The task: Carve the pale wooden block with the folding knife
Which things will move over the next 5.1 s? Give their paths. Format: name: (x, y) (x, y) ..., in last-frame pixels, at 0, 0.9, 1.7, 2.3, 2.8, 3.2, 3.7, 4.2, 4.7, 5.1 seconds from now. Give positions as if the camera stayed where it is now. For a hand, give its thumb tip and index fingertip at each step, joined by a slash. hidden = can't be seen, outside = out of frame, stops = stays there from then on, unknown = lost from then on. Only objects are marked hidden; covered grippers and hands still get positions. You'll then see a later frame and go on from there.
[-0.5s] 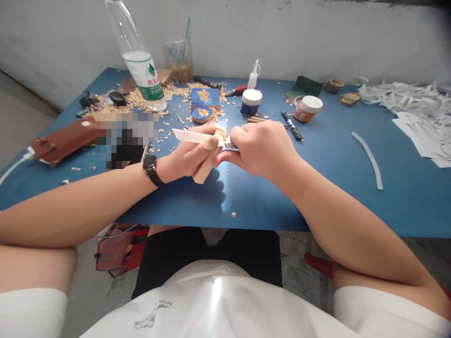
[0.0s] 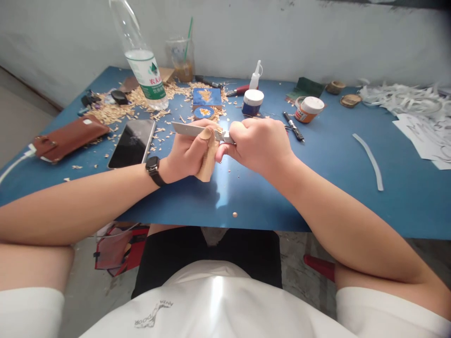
pale wooden block: (207, 160) (208, 155) (195, 158) (200, 154) (197, 154) (198, 151) (197, 152) (201, 157) (203, 154) (207, 152)
folding knife with red handle: (221, 138) (228, 128) (230, 141) (229, 142) (228, 141) (226, 140) (223, 139) (224, 136) (218, 137) (223, 141)
left hand: (208, 126)/(215, 140) (199, 117)/(203, 144) (189, 122)/(200, 145) (204, 132)/(193, 144) (201, 136)/(196, 143) (203, 131)/(198, 142) (201, 137)/(208, 134) (207, 137)/(204, 125) (211, 134)/(206, 130) (213, 137)/(208, 137)
right hand: (207, 140)/(233, 144) (205, 138)/(236, 141) (215, 154)/(243, 157) (217, 158)/(239, 157) (218, 161)/(238, 157) (216, 157)/(238, 157) (213, 150)/(226, 148) (213, 158)/(224, 142) (213, 143)/(236, 157) (205, 162)/(234, 160)

